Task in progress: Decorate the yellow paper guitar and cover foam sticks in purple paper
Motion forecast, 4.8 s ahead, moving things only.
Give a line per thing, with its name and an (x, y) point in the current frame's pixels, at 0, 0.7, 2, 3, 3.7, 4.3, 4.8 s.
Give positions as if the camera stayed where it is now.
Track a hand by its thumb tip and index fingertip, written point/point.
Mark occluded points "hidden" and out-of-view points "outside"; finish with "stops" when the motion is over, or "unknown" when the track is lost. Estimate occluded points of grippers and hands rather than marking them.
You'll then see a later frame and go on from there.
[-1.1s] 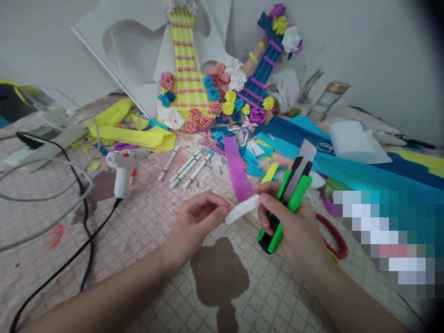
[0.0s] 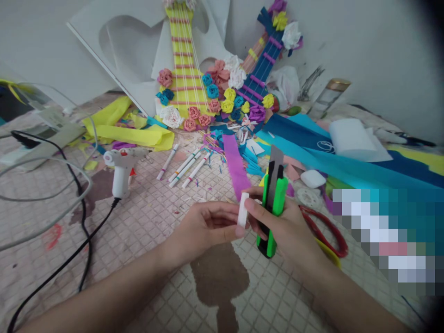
green and black utility knife: (272, 205) (255, 195) (260, 210) (262, 213) (265, 214) (262, 215) (268, 212)
white foam stick: (243, 212) (225, 191) (227, 199) (227, 199) (229, 202) (231, 205) (230, 206)
left hand: (247, 233)/(251, 217) (232, 210)/(222, 173) (238, 227)/(228, 182) (237, 232)/(228, 178) (235, 238)/(231, 181) (238, 245)/(234, 183) (235, 243)/(232, 181)
right hand: (244, 199)/(244, 194) (248, 201)/(247, 199) (257, 223)/(260, 212) (258, 225)/(262, 213) (260, 228)/(264, 213) (257, 228)/(262, 212) (262, 226)/(267, 211)

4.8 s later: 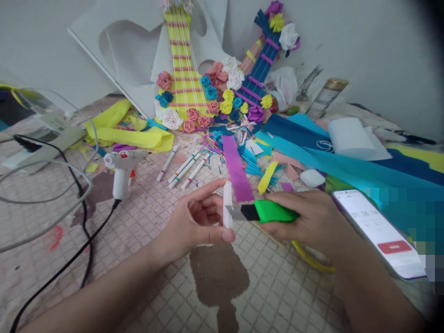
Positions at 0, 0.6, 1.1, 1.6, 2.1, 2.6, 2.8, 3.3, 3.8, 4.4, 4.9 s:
green and black utility knife: (267, 212) (263, 214) (268, 210) (264, 212) (267, 212) (272, 208) (268, 210) (271, 209) (279, 199) (272, 208) (286, 187)
white foam stick: (228, 206) (232, 210) (229, 210) (232, 213) (233, 215) (229, 214) (234, 218) (233, 220) (232, 223) stops
left hand: (233, 243)/(230, 181) (240, 250)/(238, 185) (236, 252)/(232, 183) (240, 256)/(237, 186) (238, 262)/(235, 186) (238, 262)/(237, 184) (240, 264)/(239, 188) (239, 271)/(237, 187) (236, 274)/(237, 187) (240, 274)/(237, 187) (240, 279)/(239, 187)
right hand: (261, 226)/(266, 211) (256, 228)/(264, 212) (263, 223)/(270, 212) (259, 227)/(266, 212) (262, 226)/(266, 208) (265, 220)/(269, 205) (262, 223)/(266, 206) (264, 223)/(267, 205) (271, 210)/(275, 197) (268, 221)/(267, 205) (278, 194)/(283, 196)

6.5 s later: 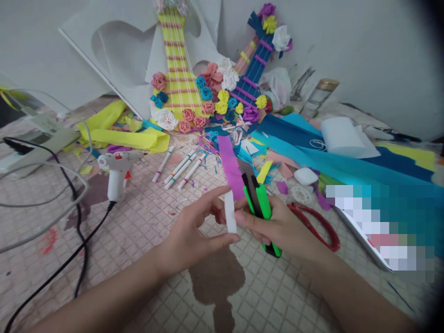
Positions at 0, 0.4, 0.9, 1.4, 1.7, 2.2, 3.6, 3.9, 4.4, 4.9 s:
green and black utility knife: (259, 207) (259, 210) (264, 204) (278, 195) (269, 201) (256, 202) (250, 209) stops
white foam stick: (230, 212) (231, 216) (225, 207) (243, 209) (236, 228) (219, 203) (213, 197) (214, 197) (215, 202) (218, 205)
left hand: (238, 242)/(233, 187) (220, 206)/(231, 188) (222, 210)/(218, 204) (237, 225)/(236, 206) (241, 228)/(241, 223) (219, 198)/(220, 200) (215, 193)/(215, 195) (216, 195)/(216, 196) (219, 200)/(218, 198) (219, 205)/(221, 204)
right hand: (234, 212)/(233, 215) (234, 215)/(232, 220) (237, 208)/(240, 210) (255, 192)/(247, 193) (246, 203)/(242, 203) (246, 211)/(250, 206) (241, 219)/(255, 205) (241, 218)/(254, 207) stops

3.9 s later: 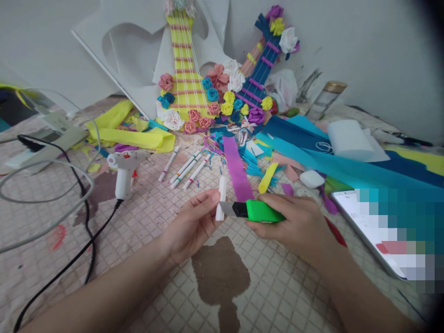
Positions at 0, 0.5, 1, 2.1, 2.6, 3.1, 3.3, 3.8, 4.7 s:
green and black utility knife: (257, 211) (258, 211) (257, 212) (263, 211) (261, 213) (267, 213) stops
white foam stick: (221, 198) (223, 202) (227, 206) (227, 211) (232, 215) (228, 219) (230, 220) (234, 224) (234, 223)
left hand: (224, 195)/(224, 197) (227, 201)/(225, 199) (228, 206)/(228, 205) (227, 205)/(231, 206) (231, 213)/(234, 212) (227, 214)/(234, 213) (227, 215)/(234, 213) (230, 221)/(235, 220) (230, 218)/(233, 220)
right hand: (248, 220)/(261, 209) (249, 220)/(261, 209) (248, 221)/(262, 212) (251, 220)/(267, 209) (248, 224)/(267, 213) stops

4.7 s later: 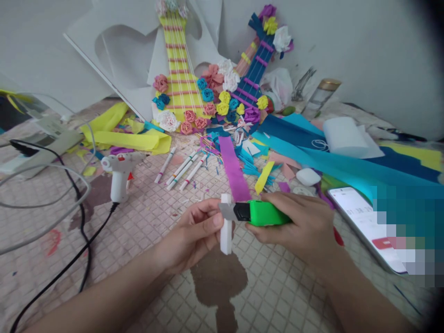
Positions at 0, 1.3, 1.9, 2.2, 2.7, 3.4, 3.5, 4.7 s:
green and black utility knife: (259, 213) (268, 209) (291, 172) (252, 197) (248, 199) (268, 181) (269, 182) (282, 176)
white foam stick: (226, 224) (238, 227) (231, 246) (227, 234) (227, 234) (201, 202) stops
left hand: (224, 219)/(227, 220) (238, 223)/(237, 220) (226, 245)/(235, 250) (229, 213)/(229, 199) (208, 188)/(206, 203) (202, 205)/(206, 200) (206, 200)/(206, 197) (109, 131)/(107, 125)
right hand: (247, 220)/(264, 213) (242, 221)/(239, 212) (275, 174)/(279, 178) (249, 198)/(259, 198) (251, 200)/(257, 201) (262, 185)/(268, 187) (261, 185)/(267, 186) (271, 176)/(275, 171)

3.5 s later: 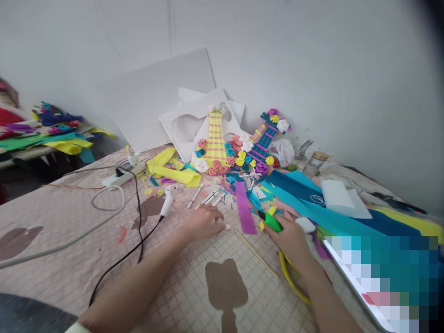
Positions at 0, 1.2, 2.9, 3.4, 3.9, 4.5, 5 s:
green and black utility knife: (271, 221) (280, 218) (276, 220) (275, 218) (270, 220) (272, 231) (307, 223)
white foam stick: hidden hidden hidden hidden (151, 152) (248, 218) (290, 206)
yellow crepe paper strip: (176, 175) (176, 175) (176, 165) stops
left hand: (224, 225)/(224, 224) (167, 167)/(166, 164) (162, 175)/(161, 171) (162, 169)/(159, 167) (151, 156)/(149, 155) (247, 214)/(245, 218) (236, 209)/(237, 218)
right hand: (265, 222)/(270, 225) (272, 217)/(276, 214) (270, 220)/(270, 217) (271, 219)/(269, 217) (268, 222)/(265, 218) (259, 220)/(256, 225) (299, 208)/(295, 218)

